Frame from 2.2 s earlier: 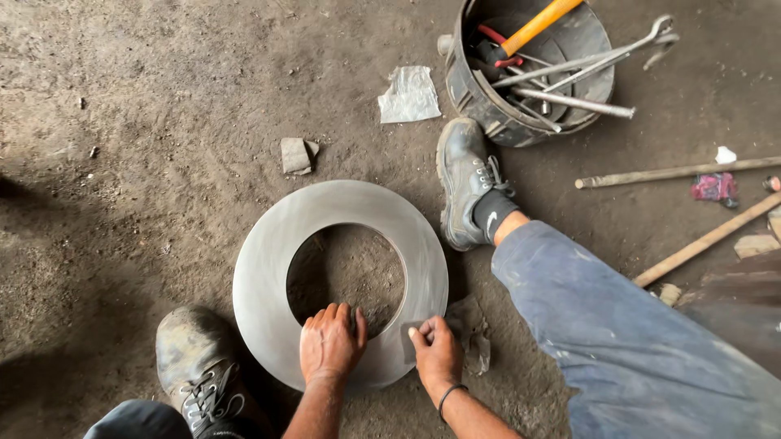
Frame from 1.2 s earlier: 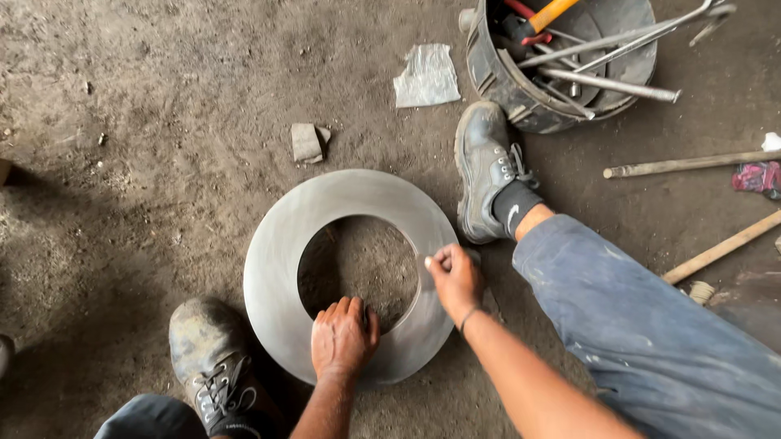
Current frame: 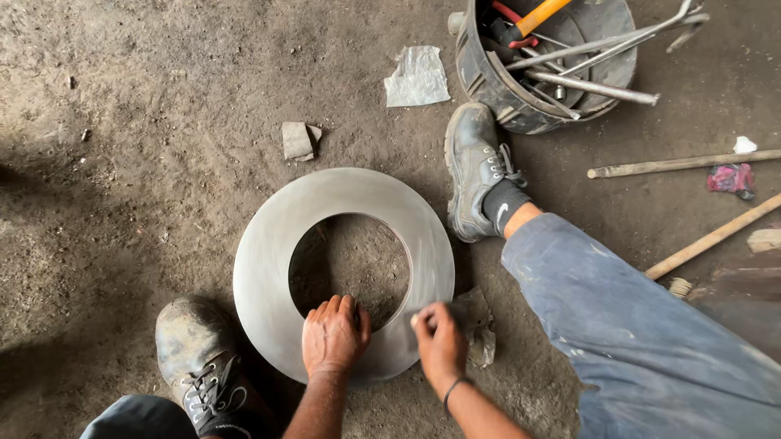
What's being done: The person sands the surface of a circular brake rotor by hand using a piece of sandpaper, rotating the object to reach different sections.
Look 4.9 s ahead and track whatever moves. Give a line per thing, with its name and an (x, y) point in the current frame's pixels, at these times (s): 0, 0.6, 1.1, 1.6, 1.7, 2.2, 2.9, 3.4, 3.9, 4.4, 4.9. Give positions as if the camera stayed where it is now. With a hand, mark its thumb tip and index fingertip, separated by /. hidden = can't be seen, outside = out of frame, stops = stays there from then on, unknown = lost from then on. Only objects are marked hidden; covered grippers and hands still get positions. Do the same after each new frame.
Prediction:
dark gray piece of sandpaper: (437, 322) (433, 323) (446, 256) (451, 265) (446, 252) (442, 284) (437, 306) (424, 244) (441, 259) (422, 217) (425, 232)
right hand: (413, 319)/(424, 320) (416, 316)/(425, 316) (428, 256)/(437, 258) (434, 256)/(442, 257) (434, 248)/(443, 248) (423, 279)/(433, 281) (416, 300)/(427, 303) (412, 237)/(422, 239) (419, 259)/(429, 259) (411, 215)/(420, 215) (411, 226)/(420, 228)

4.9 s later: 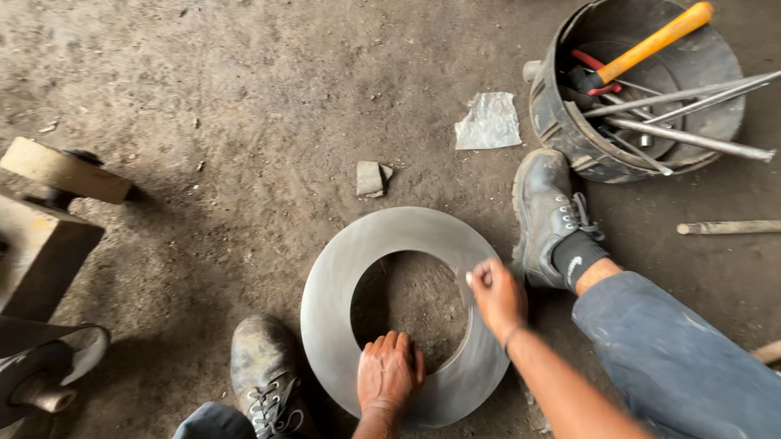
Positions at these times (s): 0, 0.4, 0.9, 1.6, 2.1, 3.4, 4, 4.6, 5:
dark gray piece of sandpaper: (482, 283) (470, 274) (451, 251) (451, 235) (460, 263) (451, 266) (405, 221) (369, 222) (458, 242)
left hand: (416, 348)/(405, 351) (407, 352)/(397, 347) (403, 354)/(392, 354) (409, 353)/(396, 349) (406, 352)/(393, 350) (401, 354)/(392, 349) (405, 356)/(391, 353) stops
right hand: (468, 275)/(477, 279) (455, 272)/(464, 272) (442, 247)/(450, 249) (439, 227)/(447, 229) (448, 257)/(458, 258) (436, 265)/(446, 265) (386, 221)/(396, 220) (353, 230)/(360, 226) (444, 232)/(452, 234)

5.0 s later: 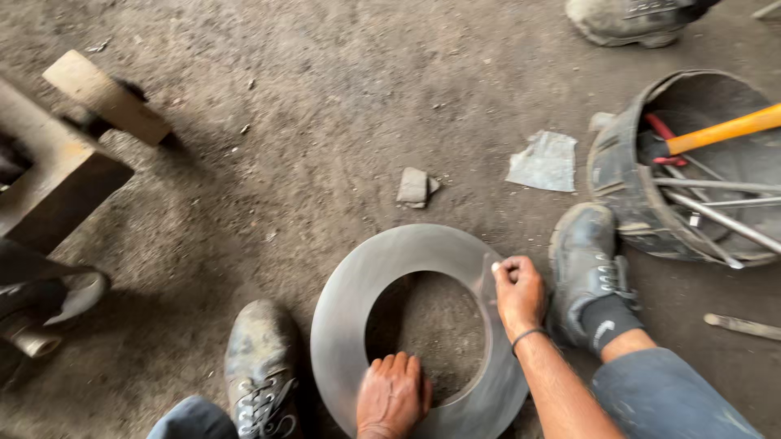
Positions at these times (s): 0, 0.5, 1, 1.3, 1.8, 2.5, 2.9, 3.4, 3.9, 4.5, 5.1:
dark gray piece of sandpaper: (508, 278) (376, 256) (410, 238) (389, 248) (508, 270) (433, 230) (338, 331) (435, 243) (389, 252) (391, 251) (395, 243)
left hand: (427, 381)/(412, 377) (423, 382)/(415, 378) (428, 385)/(416, 378) (420, 381)/(413, 375) (428, 383)/(414, 379) (431, 383)/(416, 380) (431, 378)/(421, 364) (338, 335)/(328, 344) (319, 324)/(318, 334) (322, 321)/(319, 332) (326, 318)/(320, 333)
right hand: (495, 264)/(503, 268) (354, 261)/(360, 257) (390, 239)/(392, 237) (371, 250)/(374, 249) (497, 260)/(506, 264) (407, 236)/(414, 232) (319, 347)/(324, 339) (404, 250)/(418, 244) (367, 251)/(380, 254) (367, 257)/(380, 251) (378, 245)/(384, 235)

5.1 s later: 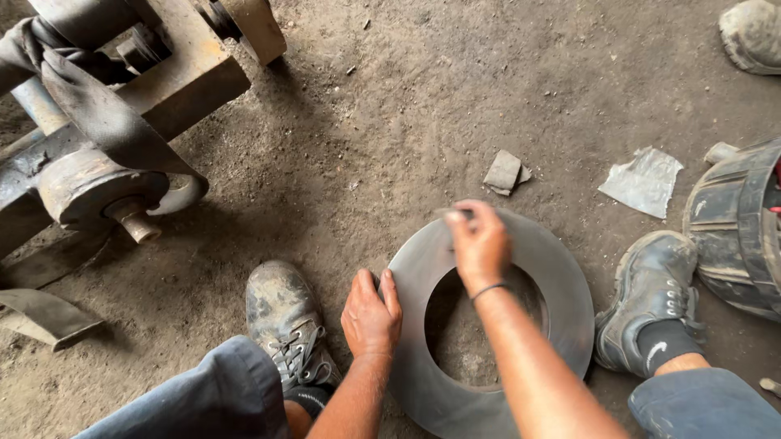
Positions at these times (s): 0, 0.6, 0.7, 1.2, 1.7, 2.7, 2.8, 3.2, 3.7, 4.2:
dark gray piece of sandpaper: (470, 221) (466, 219) (510, 217) (475, 221) (431, 230) (435, 269) (476, 228) (435, 271) (426, 264) (423, 273)
right hand: (453, 218)/(459, 211) (444, 221)/(448, 215) (487, 212)/(495, 207) (453, 219)/(452, 215) (408, 229)/(411, 223) (413, 269)/(424, 264) (448, 228)/(457, 230) (410, 273)/(420, 273) (403, 256)/(412, 259) (395, 267)/(407, 269)

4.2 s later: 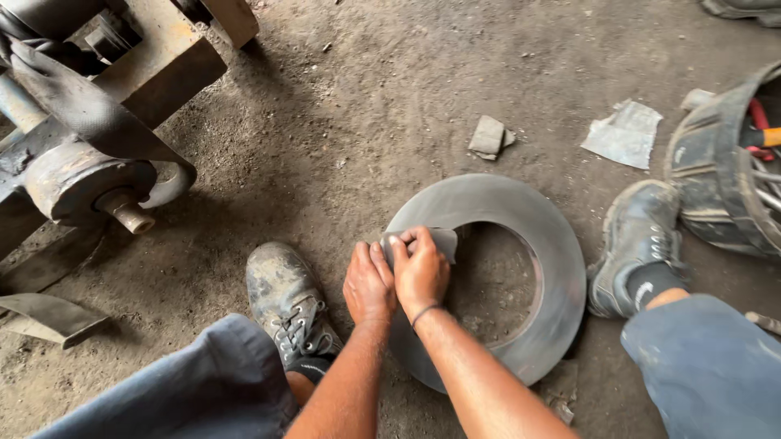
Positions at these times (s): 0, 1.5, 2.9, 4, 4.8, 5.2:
dark gray piece of sandpaper: (421, 245) (421, 229) (422, 255) (424, 311) (423, 263) (420, 312)
left hand: (377, 244)/(374, 256) (411, 235)/(406, 223) (411, 263)/(410, 252) (406, 323)/(412, 306) (416, 266)/(412, 252) (411, 315)/(408, 299)
right hand: (394, 240)/(405, 242) (421, 230)/(429, 227) (424, 253)/(429, 249) (417, 311)/(437, 317) (421, 262)/(435, 264) (421, 308)/(433, 308)

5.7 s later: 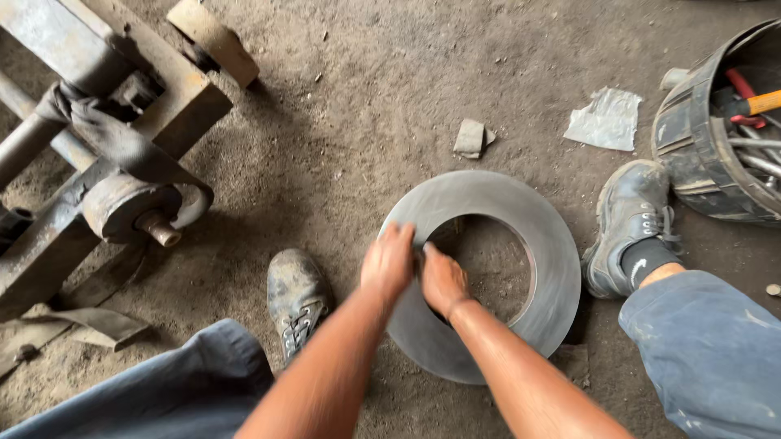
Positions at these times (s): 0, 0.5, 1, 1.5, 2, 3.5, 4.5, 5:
dark gray piece of sandpaper: (417, 251) (429, 233) (420, 299) (434, 214) (430, 318) (446, 275) (516, 349) (544, 336)
left hand: (411, 256)/(409, 237) (423, 234)/(426, 218) (407, 312)/(405, 290) (428, 221)/(430, 204) (424, 336)/(420, 315) (399, 228)/(387, 236) (414, 227)/(392, 234) (415, 230)/(394, 237)
right hand: (420, 254)/(424, 254) (425, 241)/(428, 241) (422, 297)/(431, 297) (429, 222)/(431, 229) (435, 318)/(443, 316) (434, 268)/(447, 278) (506, 363)/(510, 351) (546, 358)/(517, 332)

